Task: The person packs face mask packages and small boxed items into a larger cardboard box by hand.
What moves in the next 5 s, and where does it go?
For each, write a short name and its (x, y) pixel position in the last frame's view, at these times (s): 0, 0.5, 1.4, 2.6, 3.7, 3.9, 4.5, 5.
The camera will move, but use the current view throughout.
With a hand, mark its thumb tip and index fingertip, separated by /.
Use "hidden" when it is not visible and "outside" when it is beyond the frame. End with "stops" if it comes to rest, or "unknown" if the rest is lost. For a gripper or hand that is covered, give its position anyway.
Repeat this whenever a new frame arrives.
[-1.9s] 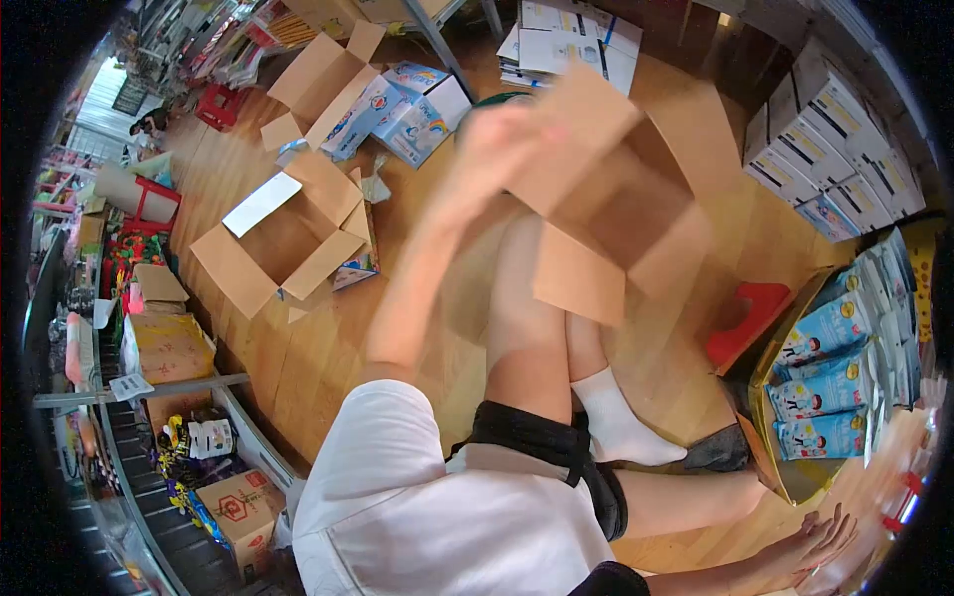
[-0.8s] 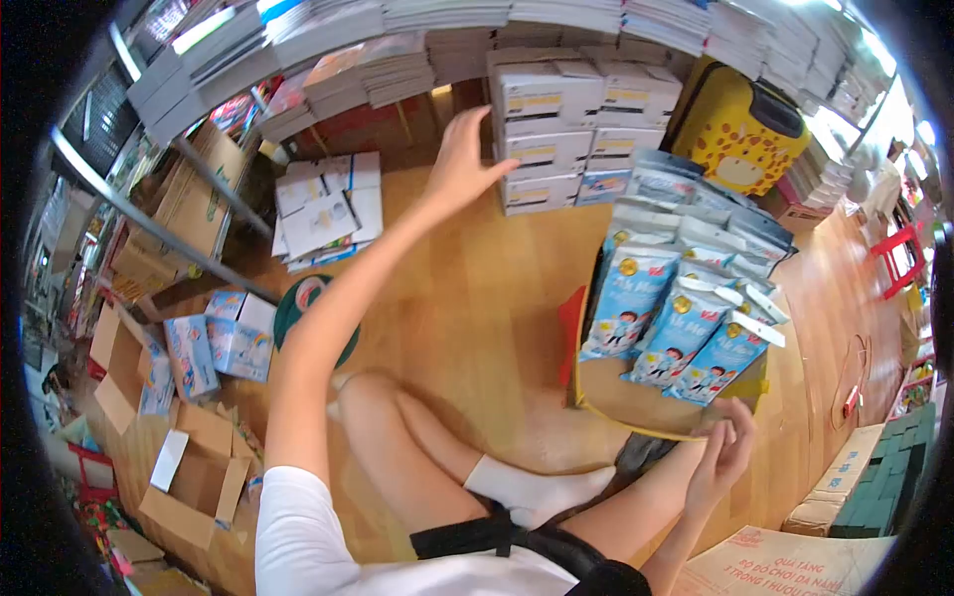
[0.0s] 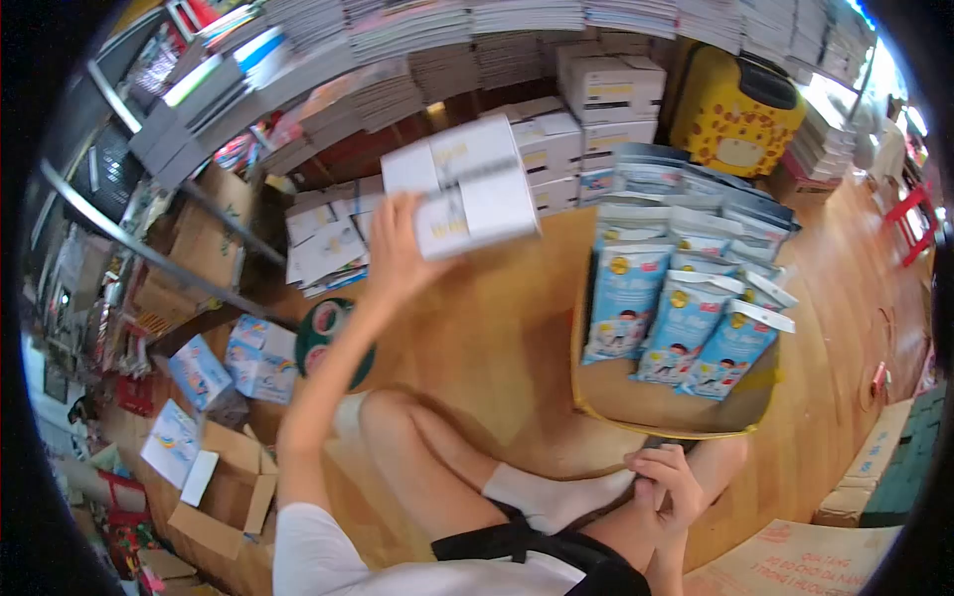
small white carton: (462, 188) (496, 404) (476, 412) (482, 409) (459, 397) (453, 390) (444, 393) (450, 398)
blue kids mask pack: hidden hidden (462, 402) (462, 402) (462, 402) (462, 402) (437, 391) (429, 402)
left hand: (454, 257)/(420, 197) (460, 436)/(466, 393) (417, 458)/(419, 445) (443, 410)/(424, 378) (422, 329)/(440, 325) (424, 331)/(440, 326) (424, 332)/(439, 326) (413, 333)/(439, 329)
right hand: (636, 475)/(641, 460) (506, 414)/(505, 381) (509, 382)/(513, 373) (529, 446)/(526, 430) (510, 414)/(496, 387) (453, 393)/(445, 375) (455, 389)/(449, 352) (439, 382)/(434, 357)

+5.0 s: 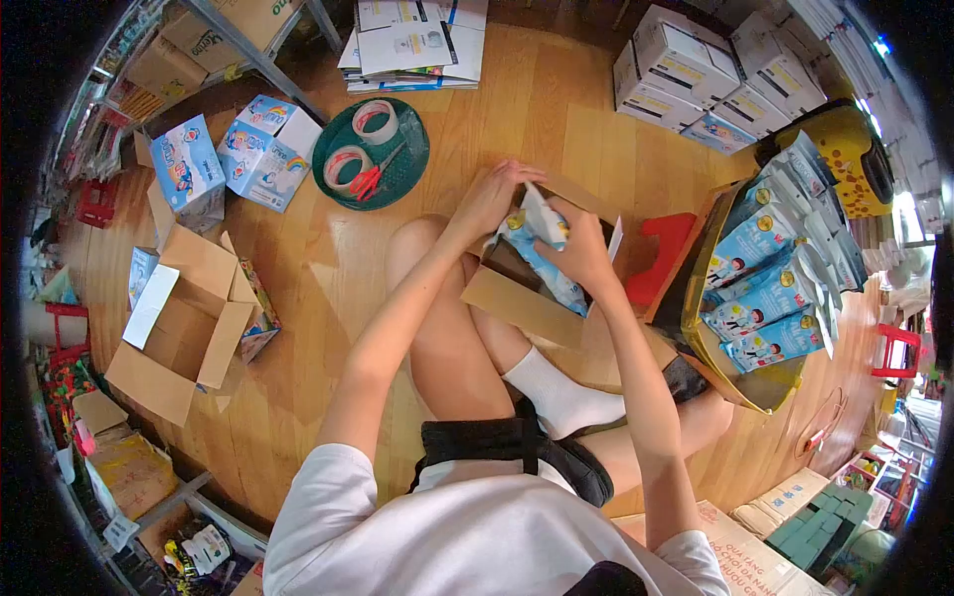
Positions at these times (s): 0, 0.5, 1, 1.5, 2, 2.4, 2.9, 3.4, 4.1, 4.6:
small white carton: (540, 261) (547, 228) stops
blue kids mask pack: (540, 261) (598, 227) (671, 284) (805, 289) (754, 293) (761, 284) (755, 272) (765, 253) stops
blue kids mask pack: (549, 223) (677, 264) (822, 378) (817, 384) (807, 398) (803, 404) (816, 431) (838, 394) (734, 308) (729, 294)
left hand: (519, 170)/(542, 178) (607, 327)/(574, 222) (640, 304)/(620, 251) (797, 306)/(797, 259) (749, 308)/(753, 267) (758, 278)/(791, 240) (740, 319)/(763, 311) (785, 394)/(830, 351) (754, 293)/(779, 253) (703, 293)/(723, 263)
right hand: (539, 239)/(547, 208) (631, 265)/(658, 242) (854, 414)/(860, 391) (842, 414)/(845, 400) (829, 426)/(834, 414) (825, 434)/(831, 422) (835, 472)/(839, 456) (847, 460)/(861, 410) (743, 316)/(754, 294) (738, 310)/(764, 291)

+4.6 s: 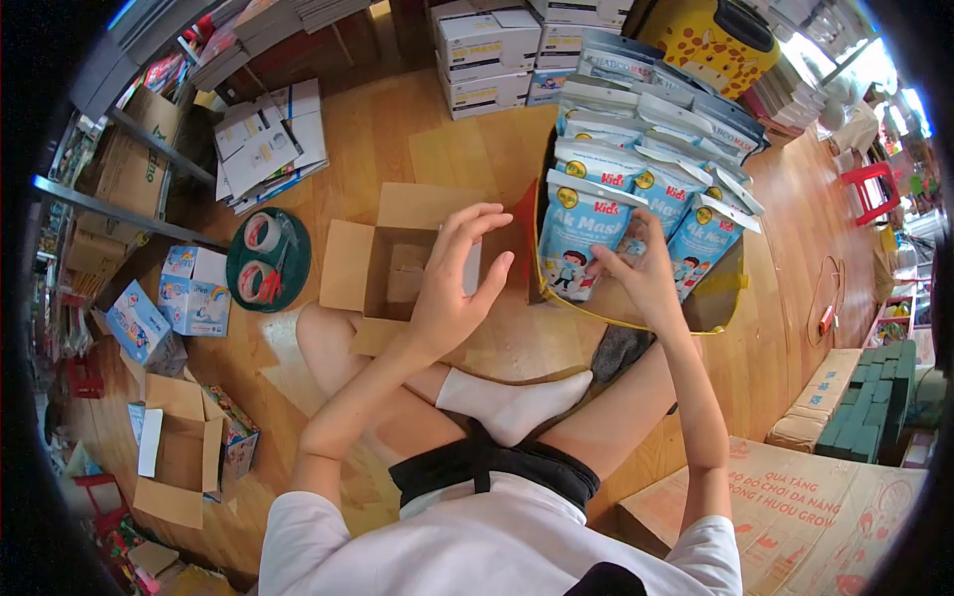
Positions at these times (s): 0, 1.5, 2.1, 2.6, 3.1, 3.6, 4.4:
small white carton: (396, 268) (116, 393) (116, 401) stops
small white carton: (486, 43) (486, 43) (486, 43) (489, 41) (418, 247) (423, 271) (414, 282)
left hand: (503, 257)/(503, 217) (119, 412)/(91, 392) (396, 88)/(387, 43) (478, 52)/(452, 14) (386, 291)/(382, 233) (400, 326)/(393, 269) (394, 332)/(387, 285)
right hand: (600, 247)/(628, 210) (581, 296)/(590, 232) (502, 416)/(475, 382) (534, 399)/(528, 375) (471, 351)/(462, 322) (444, 265)/(436, 230) (431, 270)/(438, 254)

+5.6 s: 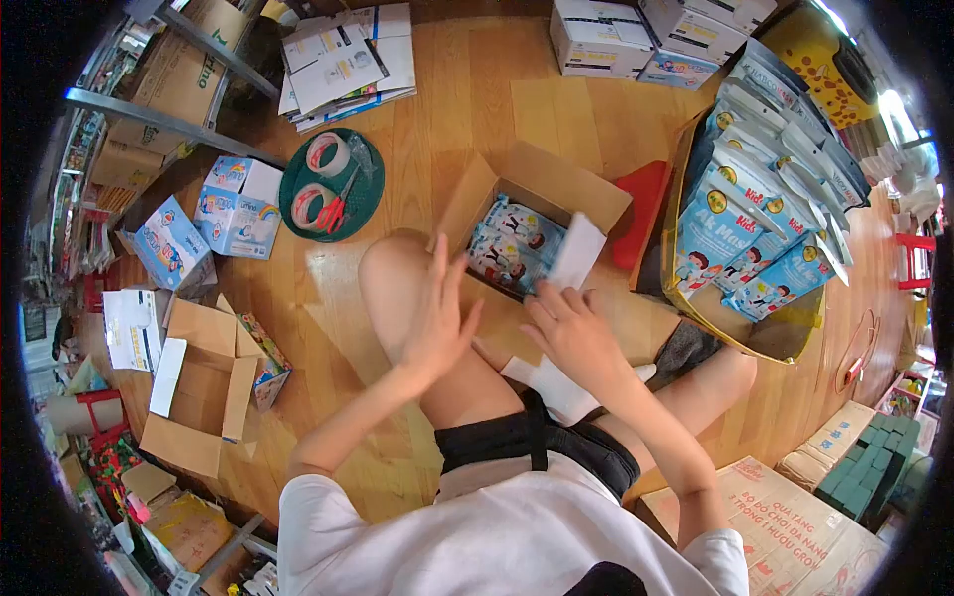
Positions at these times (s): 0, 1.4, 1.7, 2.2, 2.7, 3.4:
small white carton: (522, 243) (534, 255) (548, 250) (702, 283) stops
blue kids mask pack: (516, 246) (518, 250) (491, 218) (753, 355) (858, 294) (750, 308)
blue kids mask pack: hidden hidden (517, 259) (711, 391) (841, 411) (824, 385)
left hand: (483, 302)/(462, 255) (534, 298)/(556, 259) (511, 265)/(492, 184) (748, 426)/(751, 321) (859, 296)/(858, 247) (734, 316)/(757, 289)
right hand: (535, 325)/(542, 306) (586, 335)/(585, 322) (588, 333)/(590, 309) (679, 414)/(736, 341) (855, 435)/(859, 422) (839, 406)/(845, 399)

